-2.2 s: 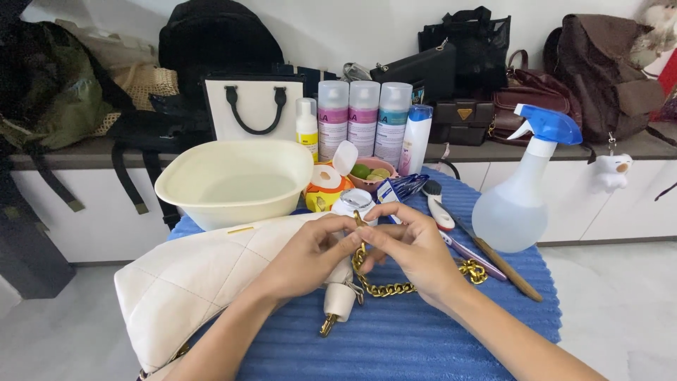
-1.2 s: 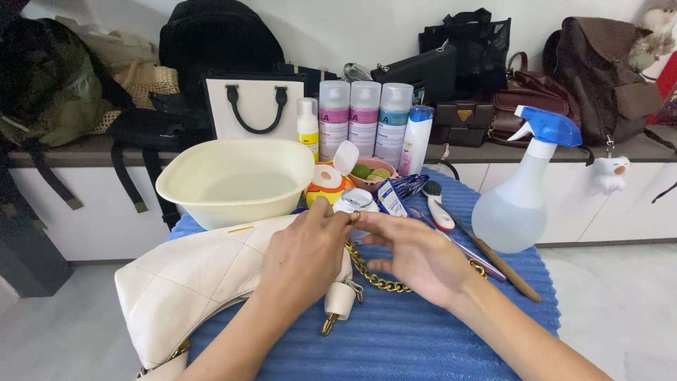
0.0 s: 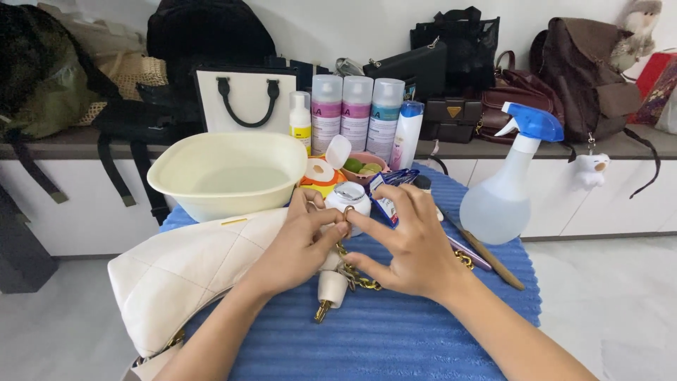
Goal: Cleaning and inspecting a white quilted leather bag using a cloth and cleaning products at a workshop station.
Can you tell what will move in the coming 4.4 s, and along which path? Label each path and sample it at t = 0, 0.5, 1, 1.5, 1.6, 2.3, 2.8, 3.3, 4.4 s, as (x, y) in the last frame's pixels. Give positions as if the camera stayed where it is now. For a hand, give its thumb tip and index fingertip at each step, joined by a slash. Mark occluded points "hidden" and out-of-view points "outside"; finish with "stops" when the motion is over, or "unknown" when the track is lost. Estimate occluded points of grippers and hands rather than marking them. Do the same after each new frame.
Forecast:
gold chain strap: (370, 284) (382, 284) (381, 283) (381, 282) (382, 283) (385, 276) stops
left hand: (346, 227)/(346, 237) (354, 235)/(353, 244) (355, 237)/(354, 247) (350, 235)/(357, 255) (355, 232)/(354, 255) (356, 228)/(347, 244) (354, 222)/(349, 248) stops
right hand: (347, 255)/(347, 215) (353, 228)/(350, 215) (350, 223)/(344, 220) (359, 222)/(343, 225) (356, 220)/(344, 223) (367, 219)/(365, 226) (354, 233)/(357, 224) (367, 215)/(362, 217) (355, 221)/(349, 209)

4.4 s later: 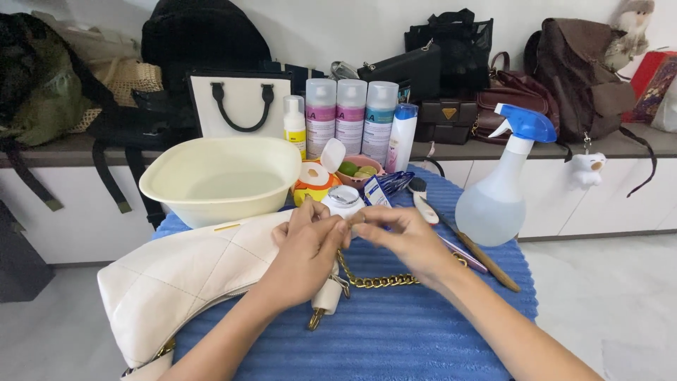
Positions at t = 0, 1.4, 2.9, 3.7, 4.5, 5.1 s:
left hand: (343, 225)/(342, 253) (357, 237)/(353, 248) (347, 233)/(354, 226) (357, 230)/(357, 255) (345, 223)/(344, 241) (347, 232)/(340, 236)
right hand: (348, 225)/(342, 212) (364, 206)/(352, 225) (360, 231)/(351, 237) (372, 208)/(364, 231) (362, 225)/(347, 221) (352, 224)/(355, 239)

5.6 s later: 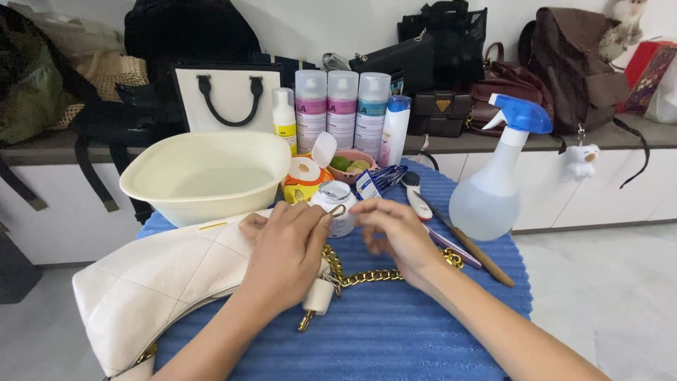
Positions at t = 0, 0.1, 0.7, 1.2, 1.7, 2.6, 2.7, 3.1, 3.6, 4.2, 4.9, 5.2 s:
gold chain strap: (372, 275) (373, 275) (358, 278) (360, 277) (365, 277) (366, 277) (366, 276) (366, 276) (373, 274) (372, 264) (412, 294) (412, 294)
left hand: (328, 217)/(328, 234) (325, 216)/(328, 232) (333, 219)/(329, 249) (326, 217)/(326, 252) (320, 204)/(336, 219) (338, 227)/(343, 226) (333, 224)/(340, 225) (333, 229)/(338, 233) (331, 226)/(334, 231) (341, 247)/(343, 253) (328, 350)/(317, 343) (341, 237)/(327, 235)
right hand: (360, 218)/(350, 212) (352, 218)/(341, 212) (368, 212)/(346, 216) (351, 227)/(327, 214) (343, 215)/(333, 215) (329, 247)/(327, 246) (324, 242)/(314, 244) (328, 250)/(321, 248) (333, 249)/(328, 247) (363, 281)/(357, 271) (461, 267)/(453, 254) (465, 250)/(472, 242)

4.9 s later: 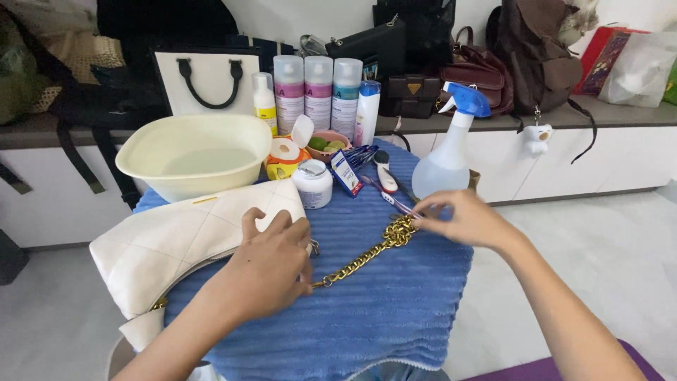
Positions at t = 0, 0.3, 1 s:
wooden-handled knife: (410, 197) (422, 206) (414, 171)
left hand: (308, 289)/(299, 284) (317, 200)/(305, 200) (322, 201)/(313, 155)
right hand: (414, 224)/(409, 216) (420, 213)/(427, 207) (440, 193)/(435, 179)

